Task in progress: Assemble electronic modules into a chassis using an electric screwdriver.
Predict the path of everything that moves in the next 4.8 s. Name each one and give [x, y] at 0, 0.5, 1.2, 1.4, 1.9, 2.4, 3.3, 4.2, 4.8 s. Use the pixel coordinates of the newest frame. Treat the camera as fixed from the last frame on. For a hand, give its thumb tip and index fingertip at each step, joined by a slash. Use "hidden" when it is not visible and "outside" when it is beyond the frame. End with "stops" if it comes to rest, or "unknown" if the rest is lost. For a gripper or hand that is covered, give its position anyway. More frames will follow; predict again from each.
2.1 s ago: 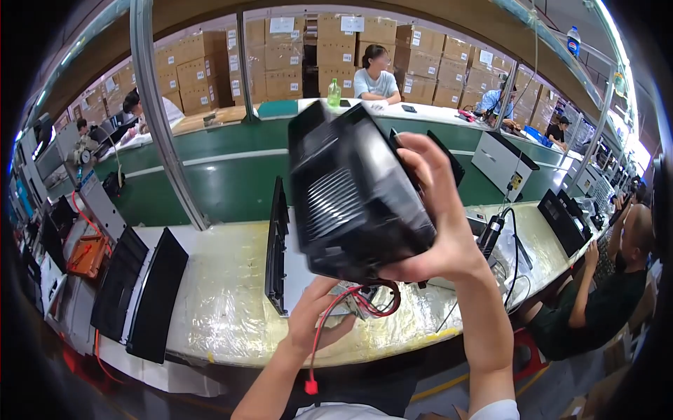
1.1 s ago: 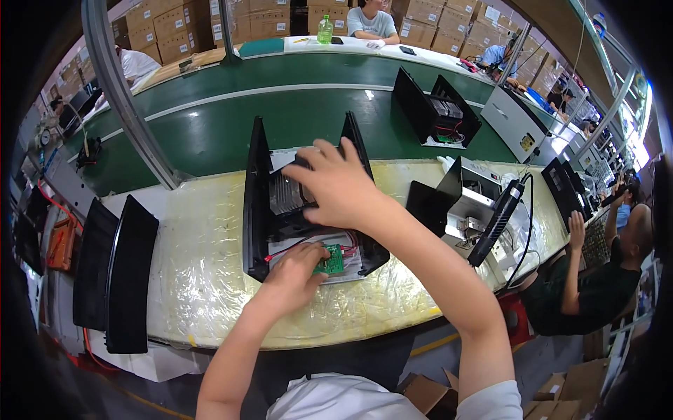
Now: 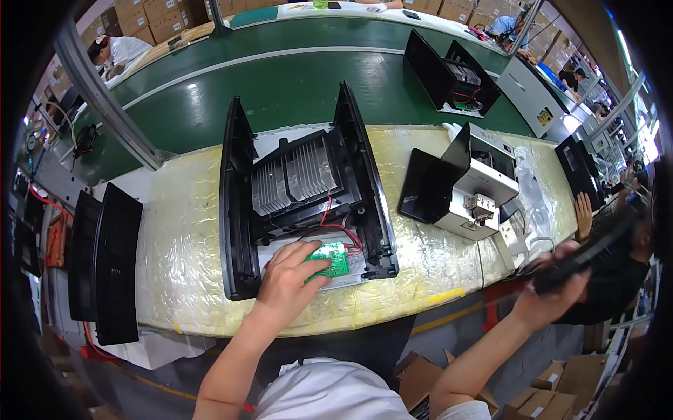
green circuit board: [327, 260] [322, 265] [322, 265] [343, 264] [362, 265] [347, 257] [326, 253] [328, 255] [353, 249]
black electric screwdriver: [584, 255] [608, 224] [565, 170] [619, 252] [485, 219] [390, 178] [603, 204] [602, 246] [275, 191]
left hand: [324, 282]/[324, 264] [320, 285]/[318, 269] [319, 285]/[317, 269] [338, 283]/[337, 268] [360, 285]/[360, 268] [345, 277]/[343, 261] [325, 273]/[324, 259] [322, 292]/[312, 270] [342, 284]/[335, 260]
right hand: [571, 274]/[584, 238] [590, 203]/[579, 207] [536, 169]/[549, 141] [624, 236]/[629, 204] [396, 211]/[450, 153] [344, 190]/[390, 138] [560, 172]/[576, 141] [613, 227]/[628, 189] [331, 192]/[385, 116]

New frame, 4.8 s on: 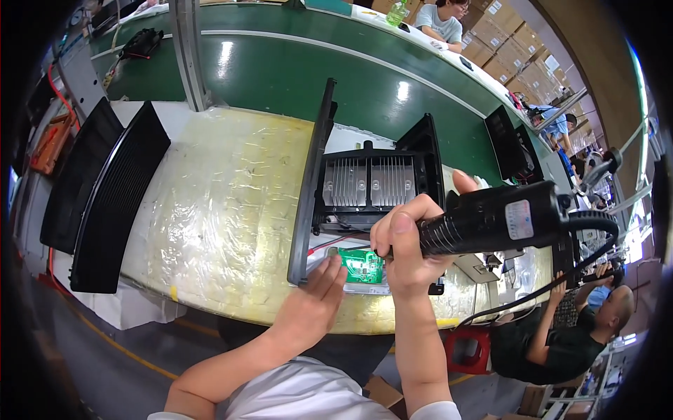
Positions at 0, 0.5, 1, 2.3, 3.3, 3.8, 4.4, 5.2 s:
green circuit board: [361, 266] [353, 265] [331, 264] [347, 262] [347, 263] [325, 260] [341, 260] [341, 260]
black electric screwdriver: [478, 223] [466, 206] [579, 302] [542, 311] [491, 255] [509, 248] [513, 275] [496, 237]
left hand: [340, 295]/[341, 271] [336, 296]/[336, 270] [316, 302]/[316, 268] [331, 302]/[340, 280] [327, 304]/[339, 281] [312, 300]/[326, 279] [325, 221]/[354, 160] [341, 213]/[375, 138]
right hand: [399, 214]/[458, 168] [369, 209]/[414, 173] [554, 280]/[576, 254] [504, 311]/[517, 286] [380, 263]/[439, 222] [362, 263]/[414, 220] [494, 263]/[512, 258] [403, 224]/[402, 194]

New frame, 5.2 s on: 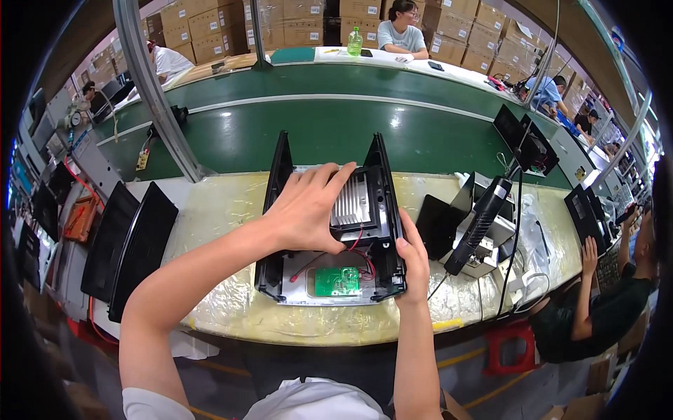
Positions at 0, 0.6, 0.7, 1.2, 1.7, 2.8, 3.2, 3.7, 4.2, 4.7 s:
black heatsink fan module: [342, 203] [335, 237] [335, 236] [334, 95] stops
black and white chassis: [331, 229] [326, 227] [327, 226] [331, 213] [329, 99] stops
left hand: [337, 242]/[349, 165] [335, 270]/[356, 201] [334, 270]/[356, 203] [287, 297]/[285, 221] [285, 205]/[278, 178] [331, 180]/[326, 159] [299, 217]/[301, 198] [170, 223]/[147, 202] [66, 249]/[76, 249] [74, 240]/[67, 234]
right hand: [398, 240]/[397, 211] [398, 236]/[399, 208] [394, 236]/[396, 209] [390, 269]/[400, 230] [365, 179]/[380, 158] [339, 220]/[336, 217] [339, 219]/[335, 216] [339, 219]/[336, 217] [350, 218]/[346, 216] [355, 219]/[351, 217]

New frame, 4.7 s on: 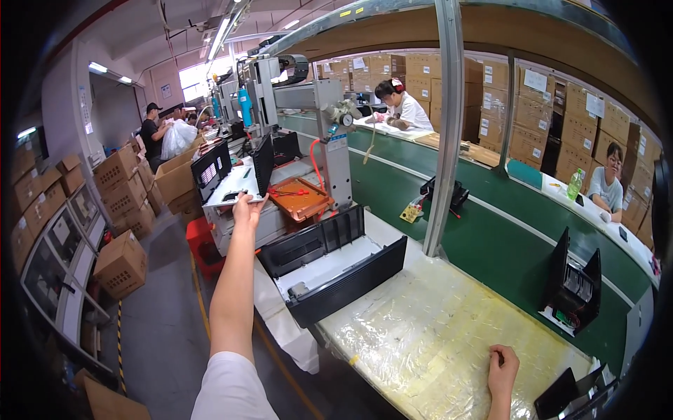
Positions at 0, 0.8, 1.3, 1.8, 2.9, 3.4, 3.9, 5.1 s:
black and white chassis: [234, 175] [406, 212] [489, 331] [494, 325] [487, 348] [466, 352] [439, 338] [436, 336]
left hand: [252, 195]/[247, 184] [410, 297]/[404, 260] [463, 378]/[464, 350] [464, 418]/[483, 415] [467, 303]/[474, 294] [444, 307]/[452, 296] [407, 329]/[418, 328] [408, 309]/[417, 307]
right hand: [494, 355]/[493, 351] [505, 336]/[505, 331] [536, 339]/[526, 329] [527, 333]/[524, 324] [513, 342]/[511, 334] [502, 366]/[508, 356] [480, 351]/[485, 340] [479, 340]/[479, 334]

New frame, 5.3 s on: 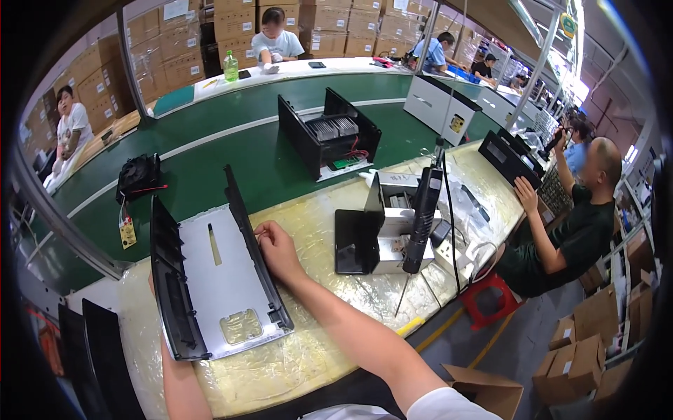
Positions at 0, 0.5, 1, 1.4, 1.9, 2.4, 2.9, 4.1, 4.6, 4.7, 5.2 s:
black and white chassis: [219, 273] [189, 279] [173, 278] [167, 280] [167, 285] [174, 286] [172, 287] [145, 301] [150, 283] [149, 275] [171, 304]
left hand: [186, 277]/[190, 267] [171, 265]/[174, 256] [174, 234]/[185, 225] [201, 207]/[215, 199] [217, 204]/[231, 198] [230, 203]/[244, 197] [240, 203]/[254, 200] [260, 201]/[273, 201] [216, 226]/[227, 225] [178, 245]/[188, 243] [159, 173]/[154, 165]
right hand: [262, 234]/[257, 232] [256, 234]/[251, 230] [247, 232]/[243, 229] [234, 226]/[234, 228] [231, 229]/[234, 231] [234, 230]/[236, 232] [236, 232]/[234, 219] [203, 244]/[205, 212] [217, 236]/[218, 210] [226, 231]/[226, 209] [252, 240]/[249, 236]

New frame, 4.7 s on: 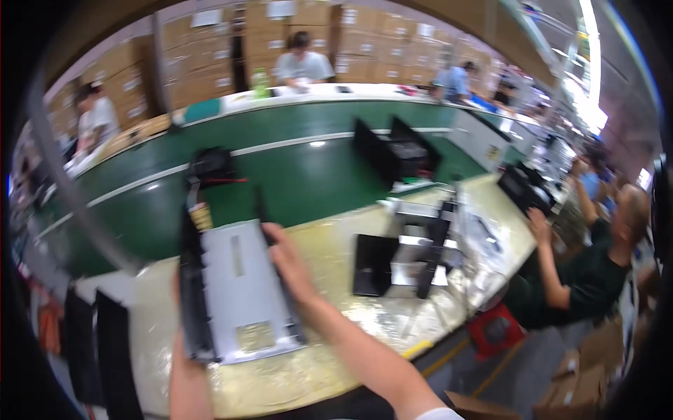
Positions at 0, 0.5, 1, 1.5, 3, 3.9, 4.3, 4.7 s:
black and white chassis: [240, 286] [273, 316] stops
black heatsink fan module: [212, 167] [212, 167] [204, 180] [197, 116] [308, 104] [302, 239] [269, 287] [271, 294]
green circuit board: [201, 216] [201, 216] [201, 216] [243, 203] [304, 305] [282, 328] [299, 319] [315, 329]
left hand: [200, 262]/[210, 261] [181, 185]/[175, 177] [200, 185]/[169, 175] [156, 115]/[162, 134] [296, 307]/[269, 311] [282, 343]/[276, 331] [296, 339]/[293, 319] [318, 351]/[313, 335]
right hand: [265, 250]/[260, 229] [284, 261]/[278, 257] [269, 309]/[264, 299] [275, 274]/[269, 268] [317, 191]/[369, 61] [342, 286]/[323, 202] [289, 281]/[245, 250] [297, 294]/[249, 264]

